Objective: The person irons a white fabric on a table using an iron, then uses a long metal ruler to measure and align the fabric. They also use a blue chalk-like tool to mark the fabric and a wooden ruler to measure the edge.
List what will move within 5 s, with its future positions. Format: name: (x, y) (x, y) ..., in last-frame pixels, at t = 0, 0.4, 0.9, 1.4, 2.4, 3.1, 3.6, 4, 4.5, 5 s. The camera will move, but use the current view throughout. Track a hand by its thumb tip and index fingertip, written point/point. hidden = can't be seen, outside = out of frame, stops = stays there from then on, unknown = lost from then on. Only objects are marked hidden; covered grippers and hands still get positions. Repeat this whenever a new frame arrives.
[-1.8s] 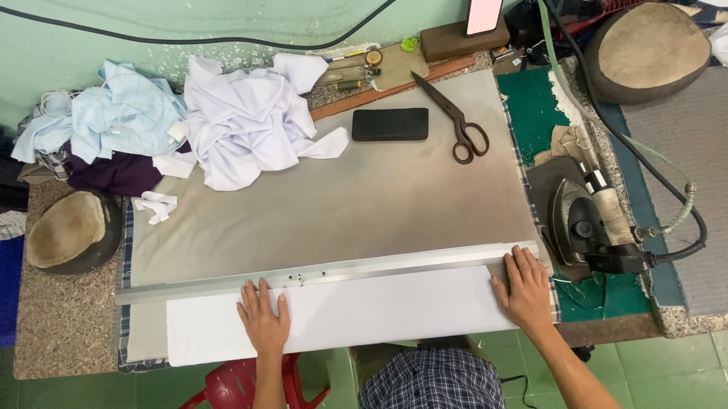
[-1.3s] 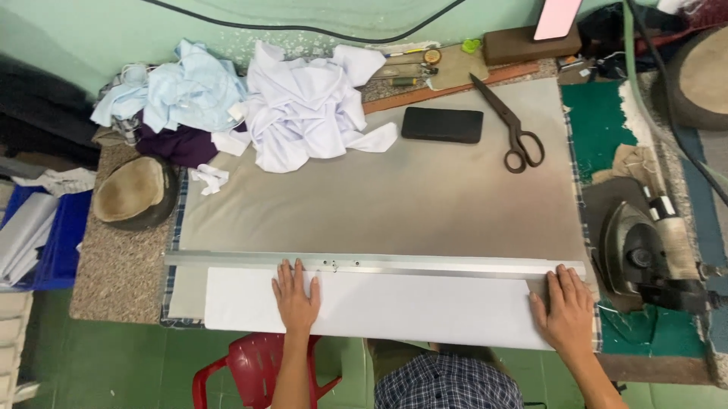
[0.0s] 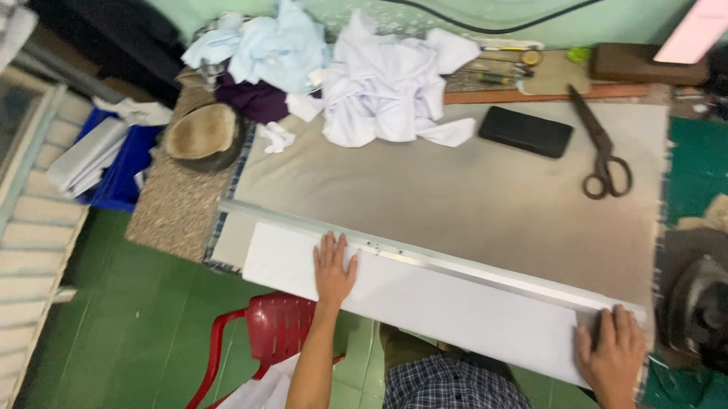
blue tailor's chalk: hidden hidden hidden outside outside outside (641, 74) (568, 300) outside outside
left hand: (355, 257)/(342, 235) (358, 255)/(346, 233) (358, 255)/(346, 233) (356, 254)/(347, 233) (407, 218)/(394, 194) (476, 219)/(438, 183) (472, 219)/(434, 183) (447, 219)/(431, 196) (305, 221)/(308, 204) (245, 323)/(249, 311)
right hand: (580, 330)/(606, 312) (579, 326)/(606, 310) (581, 326)/(608, 308) (580, 327)/(607, 308) (631, 196)/(635, 193) outside (634, 86)/(639, 84) (571, 305)/(571, 309) outside outside

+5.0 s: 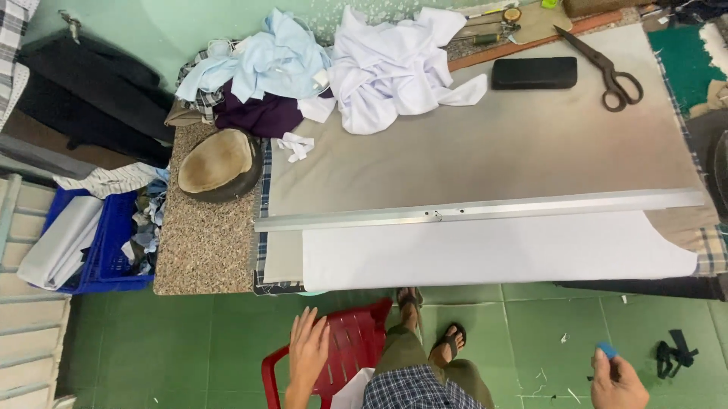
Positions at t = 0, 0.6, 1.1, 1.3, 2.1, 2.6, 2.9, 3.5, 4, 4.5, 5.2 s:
blue tailor's chalk: (606, 351) (581, 355) (488, 395) (466, 393) (468, 365) (552, 305) (608, 264) (668, 217) (676, 205) (678, 203) (621, 212)
left hand: (328, 329)/(326, 317) (382, 225)/(386, 212) (437, 234)/(440, 221) (439, 225)/(437, 222) (452, 196)/(467, 189) (470, 206)/(513, 205) (472, 207)/(522, 207) (482, 201)/(520, 205) (475, 205)/(521, 205) stops
right hand: (601, 350)/(605, 357) (568, 358)/(567, 358) (478, 399)/(477, 405) (456, 396)/(456, 402) (457, 371)/(456, 374) (531, 313)/(529, 312) (580, 270)/(588, 273) (640, 226)/(655, 232) (646, 218)/(663, 218) (649, 213)/(665, 215) (598, 218)/(615, 226)

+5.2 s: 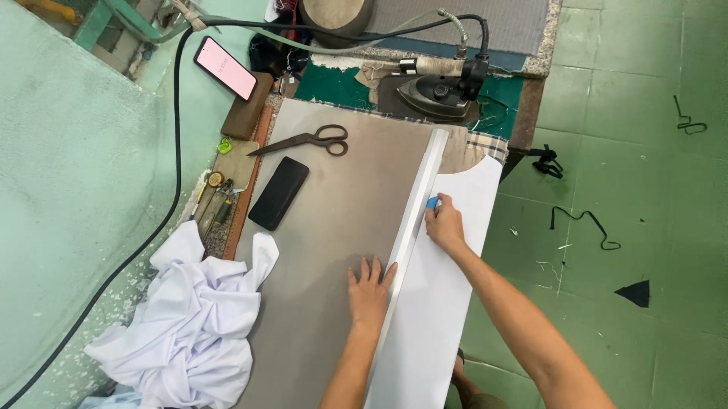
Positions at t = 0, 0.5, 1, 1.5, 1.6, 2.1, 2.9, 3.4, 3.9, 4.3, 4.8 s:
blue tailor's chalk: (433, 203) (444, 250) (515, 313) (513, 333) (511, 340) (494, 399) (435, 292) (423, 229) (418, 238) (387, 331) outside
left hand: (377, 304)/(395, 267) (374, 303)/(392, 265) (356, 332)/(367, 294) outside outside outside/(354, 397) outside/(354, 389) outside/(355, 389) outside/(356, 387) outside/(350, 395) outside/(350, 399)
right hand: (430, 209)/(440, 197) (441, 261)/(451, 244) (514, 325)/(530, 303) (513, 346)/(523, 321) (512, 352)/(521, 327) outside/(511, 390) (435, 303)/(446, 282) (425, 238)/(432, 219) (418, 246)/(426, 228) (385, 341)/(397, 320) outside

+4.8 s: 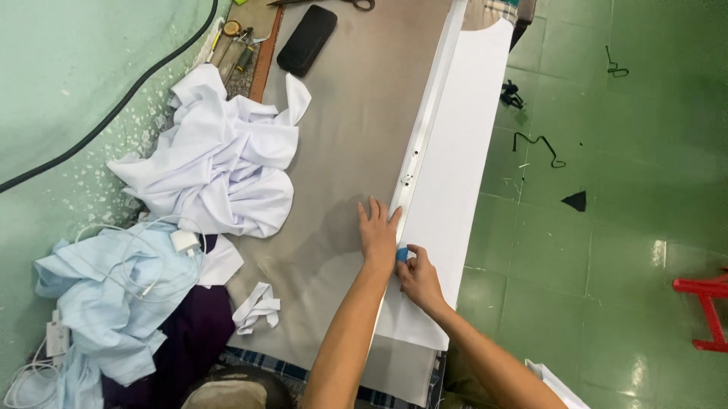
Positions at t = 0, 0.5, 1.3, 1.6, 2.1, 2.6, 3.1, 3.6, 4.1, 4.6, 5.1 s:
long metal ruler: (417, 147) (417, 147) (417, 147) (417, 147) (417, 145) (387, 154) (395, 124) (391, 141) stops
blue tailor's chalk: (403, 254) (388, 304) (381, 349) (465, 328) (555, 264) (558, 95) (442, 42) (360, 60) (371, 57) stops
loose white fabric piece: (220, 159) (220, 159) (220, 159) (220, 159) (220, 159) (220, 159) (220, 159) (220, 159) (215, 152) (318, 36) outside
left hand: (383, 243)/(399, 210) (380, 251)/(398, 207) (378, 253)/(400, 207) (382, 251)/(401, 205) (425, 178)/(411, 178) (360, 176)/(348, 183) (356, 166)/(342, 174) (437, 224)/(427, 233) (382, 279)/(367, 286) (359, 191)/(346, 194) (382, 54)/(364, 30)
right hand: (401, 263)/(409, 249) (387, 316)/(393, 298) (383, 360)/(386, 339) (468, 342)/(475, 319) (558, 264)/(568, 250) (571, 92)/(573, 77) (457, 31)/(449, 31) (365, 39)/(357, 37) (228, 115)/(222, 115) outside outside

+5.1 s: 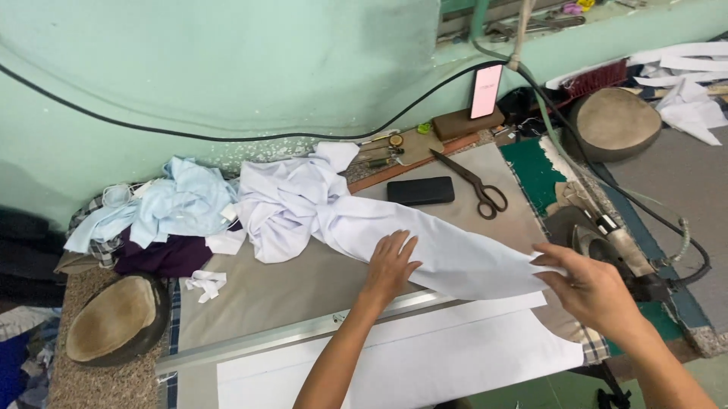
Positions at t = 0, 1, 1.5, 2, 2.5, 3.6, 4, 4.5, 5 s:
loose white fabric piece: (427, 248) (425, 232) (399, 295) (398, 300) (420, 229) (312, 253) (268, 225) stops
left hand: (417, 263)/(414, 239) (229, 283)/(226, 285) (272, 334)/(275, 329) (335, 269)/(330, 265) (233, 253)/(238, 260) (278, 259)/(274, 248) (346, 212)/(347, 204) (356, 190)/(359, 175) (349, 177)/(349, 176)

